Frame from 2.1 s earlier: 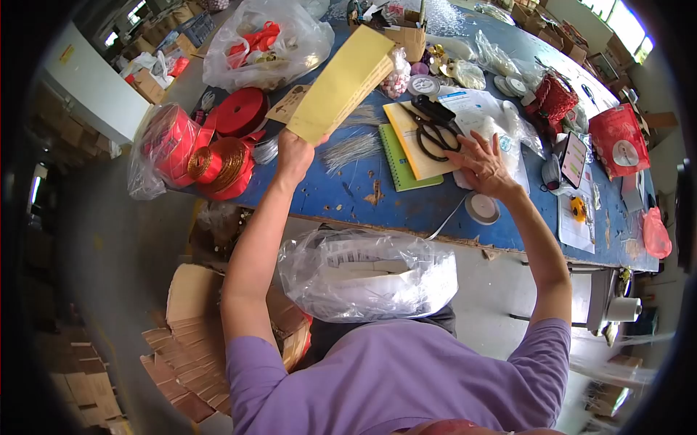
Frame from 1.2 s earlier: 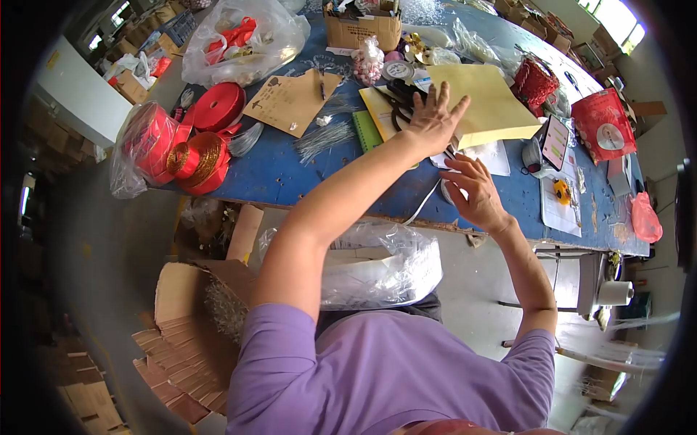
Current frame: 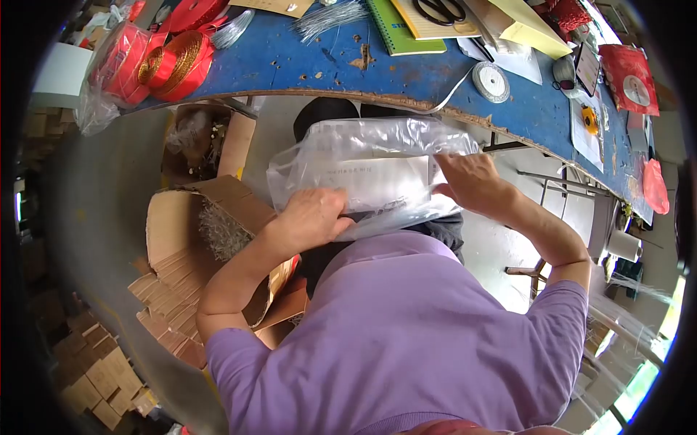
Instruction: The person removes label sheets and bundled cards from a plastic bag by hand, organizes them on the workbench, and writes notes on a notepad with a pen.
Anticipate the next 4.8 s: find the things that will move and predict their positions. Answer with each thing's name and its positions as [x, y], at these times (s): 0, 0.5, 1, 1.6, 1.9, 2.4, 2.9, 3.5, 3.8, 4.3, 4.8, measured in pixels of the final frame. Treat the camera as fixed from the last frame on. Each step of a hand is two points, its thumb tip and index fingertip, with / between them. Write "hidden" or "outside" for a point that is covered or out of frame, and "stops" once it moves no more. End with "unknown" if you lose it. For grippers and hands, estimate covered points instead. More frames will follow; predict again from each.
clear plastic bag of labels: [372, 177] [378, 163] [371, 171] [359, 175] [377, 173] stops
bundle of white barcode label sheets: [376, 181] [376, 181] [360, 179] [352, 204] [366, 194] [370, 38] [330, 39] [362, 61] [359, 58] [360, 57] [393, 63]
left hand: [351, 219]/[339, 212] [318, 195]/[311, 194] [340, 207]/[338, 157] [324, 199]/[322, 153] [311, 206]/[308, 165] [276, 46]/[301, 34] [251, 61]/[253, 42] [308, 133]/[324, 124] [307, 130]/[321, 121] [312, 125]/[328, 116] [381, 174]/[328, 51]
right hand: [439, 191]/[440, 158] [459, 268]/[460, 266] [389, 158]/[377, 146] [388, 197]/[382, 192] [439, 186]/[429, 185] [419, 14]/[412, 12] [412, 41]/[407, 26] [427, 20]/[438, 7] [427, 19]/[435, 9] [421, 19]/[433, 7] [415, 2]/outside

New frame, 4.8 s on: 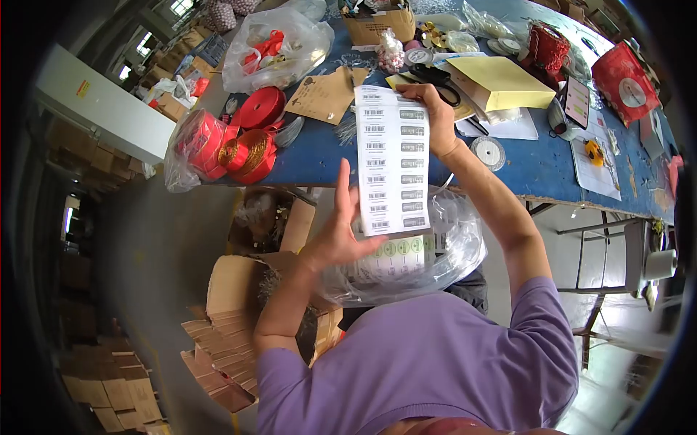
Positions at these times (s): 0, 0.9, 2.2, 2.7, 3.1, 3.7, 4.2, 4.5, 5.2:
bundle of white barcode label sheets: [393, 160] [387, 161] [370, 151] [366, 154] [365, 155] [369, 156] [370, 154] [365, 155] [371, 159]
left hand: [385, 238]/[343, 161] [392, 174]/[392, 158] [379, 151]/[379, 139] [376, 156]/[376, 141] [372, 156]/[374, 139] [379, 162]/[379, 145] [375, 159]/[375, 142] [377, 161]/[375, 142] [381, 164]/[378, 145]
right hand: [401, 110]/[410, 95] [384, 119]/[388, 101] [392, 157]/[385, 143] [392, 160]/[393, 151] [390, 153]/[386, 146] [394, 157]/[393, 148] [395, 158]/[391, 147] [395, 162]/[386, 148] [398, 163]/[395, 152]

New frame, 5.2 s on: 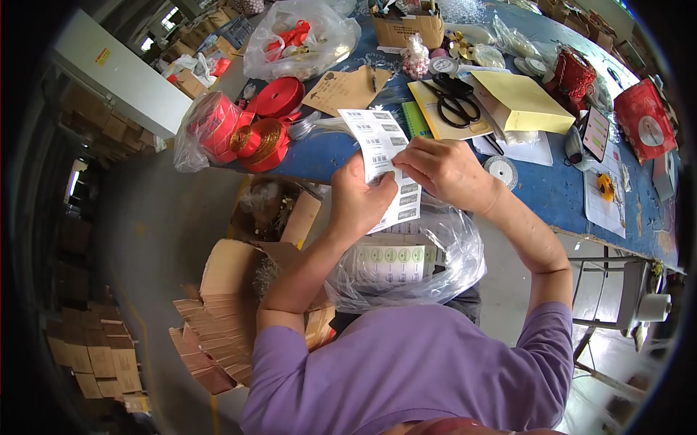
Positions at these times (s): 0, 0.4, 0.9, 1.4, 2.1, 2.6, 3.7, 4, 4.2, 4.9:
bundle of white barcode label sheets: [383, 167] [384, 166] [376, 154] [371, 143] [379, 143] [379, 148] [369, 143] stops
left hand: [393, 173]/[393, 153] [391, 171]/[392, 152] [377, 163]/[379, 151] [374, 162]/[371, 145] [377, 170]/[374, 149] [339, 141]/[354, 133] [360, 148]/[355, 128] [364, 152]/[356, 129] [363, 153]/[356, 129] [352, 149]/[346, 125]
right hand: [410, 175]/[409, 164] [406, 175]/[404, 163] [408, 179]/[394, 160] [411, 141]/[428, 111] [395, 138]/[382, 121] [390, 147]/[374, 130] [392, 129]/[387, 115] [395, 132]/[391, 116] [396, 132]/[394, 119] [397, 131]/[399, 117]

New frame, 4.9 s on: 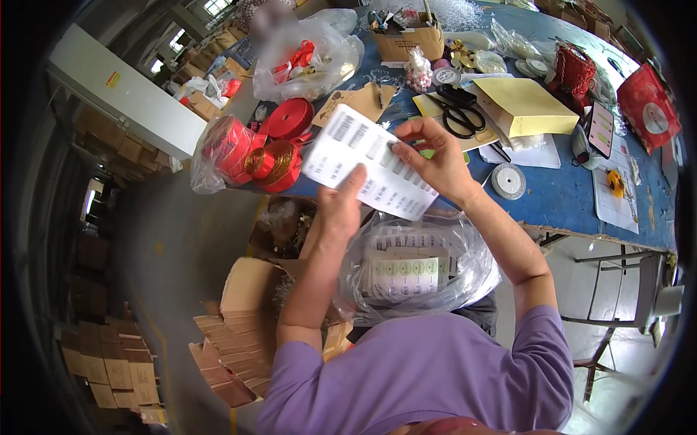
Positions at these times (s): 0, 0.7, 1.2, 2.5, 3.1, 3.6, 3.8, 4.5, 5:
bundle of white barcode label sheets: [370, 163] [320, 207] [340, 202] [447, 140] [447, 143] [445, 145] [446, 147] [433, 127] [353, 177]
left hand: [358, 169]/[351, 146] [285, 209]/[300, 172] [287, 209]/[319, 183] [419, 146]/[402, 127] [364, 260]/[348, 236] [362, 271]/[351, 249] [361, 275]/[347, 252] [348, 248]/[330, 220] [327, 210]/[325, 194]
right hand: [400, 150]/[401, 135] [400, 217]/[378, 204] [406, 233]/[381, 224] [471, 242]/[471, 225] [452, 135]/[467, 114] [447, 136]/[464, 123] [443, 136]/[457, 125] [442, 89]/[437, 87] [375, 171]/[380, 154]

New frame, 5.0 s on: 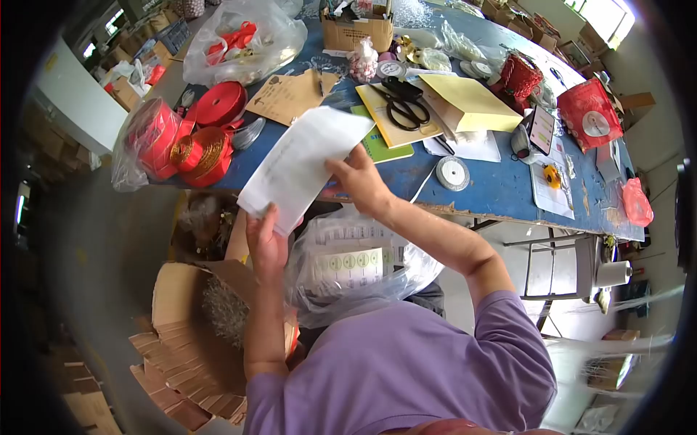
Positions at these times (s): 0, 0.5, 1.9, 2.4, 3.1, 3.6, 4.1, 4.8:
clear plastic bag of labels: [359, 264] [359, 264] [359, 264] [359, 264] [359, 264] [359, 264] [353, 251] [344, 261]
bundle of white barcode label sheets: [302, 166] [293, 156] [251, 187] [240, 115] [250, 134] stops
torn yellow-brown paper with notes: [290, 96] [290, 96] [354, 45] [404, 91] [377, 139] stops
stack of green oval label sheets: [339, 246] [339, 246] [339, 246] [339, 246] [339, 246] [339, 246] [339, 246] [334, 262]
left hand: [272, 205]/[267, 186] [253, 189]/[253, 178] [211, 232]/[209, 219] [220, 148]/[217, 138] [224, 156]/[224, 156] [299, 371]/[339, 350] [328, 305]/[346, 290] [314, 275]/[305, 276]
right hand: [327, 160]/[330, 142] [345, 142]/[345, 132] [391, 38]/[382, 36] [430, 60]/[422, 59] [345, 118]/[329, 114] [429, 135]/[419, 123] [377, 253]/[366, 246] [362, 270]/[356, 255]

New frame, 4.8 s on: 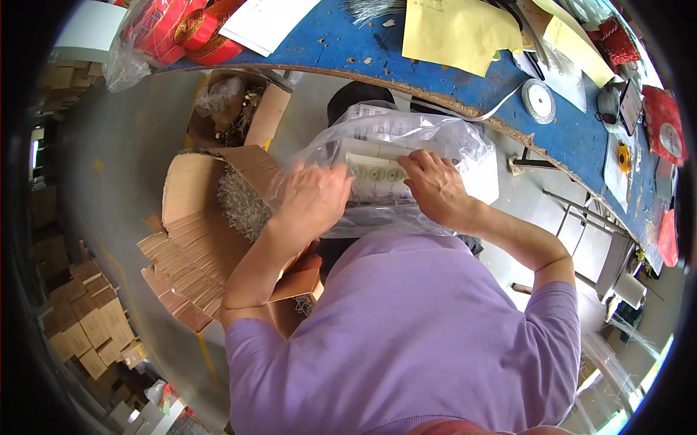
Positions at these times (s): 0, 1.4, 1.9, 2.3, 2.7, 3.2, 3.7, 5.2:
clear plastic bag of labels: [392, 169] [413, 161] stops
stack of green oval label sheets: [377, 165] [340, 87] [345, 65] [304, 64] [297, 60] [319, 25] [368, 26] [359, 17]
green oval label sheet: [377, 179] [370, 88] outside outside outside outside stops
left hand: [350, 181]/[338, 179] [322, 81]/[365, 60] [314, 78]/[354, 57] [301, 91]/[311, 56] [290, 88]/[305, 51] [314, 52]/[330, 19] [358, 54]/[364, 21] [344, 29]/[335, 14]
right hand: [411, 182]/[406, 162] [402, 87]/[404, 54] outside outside outside outside [404, 16]/[394, 29] [405, 15]/[391, 10]

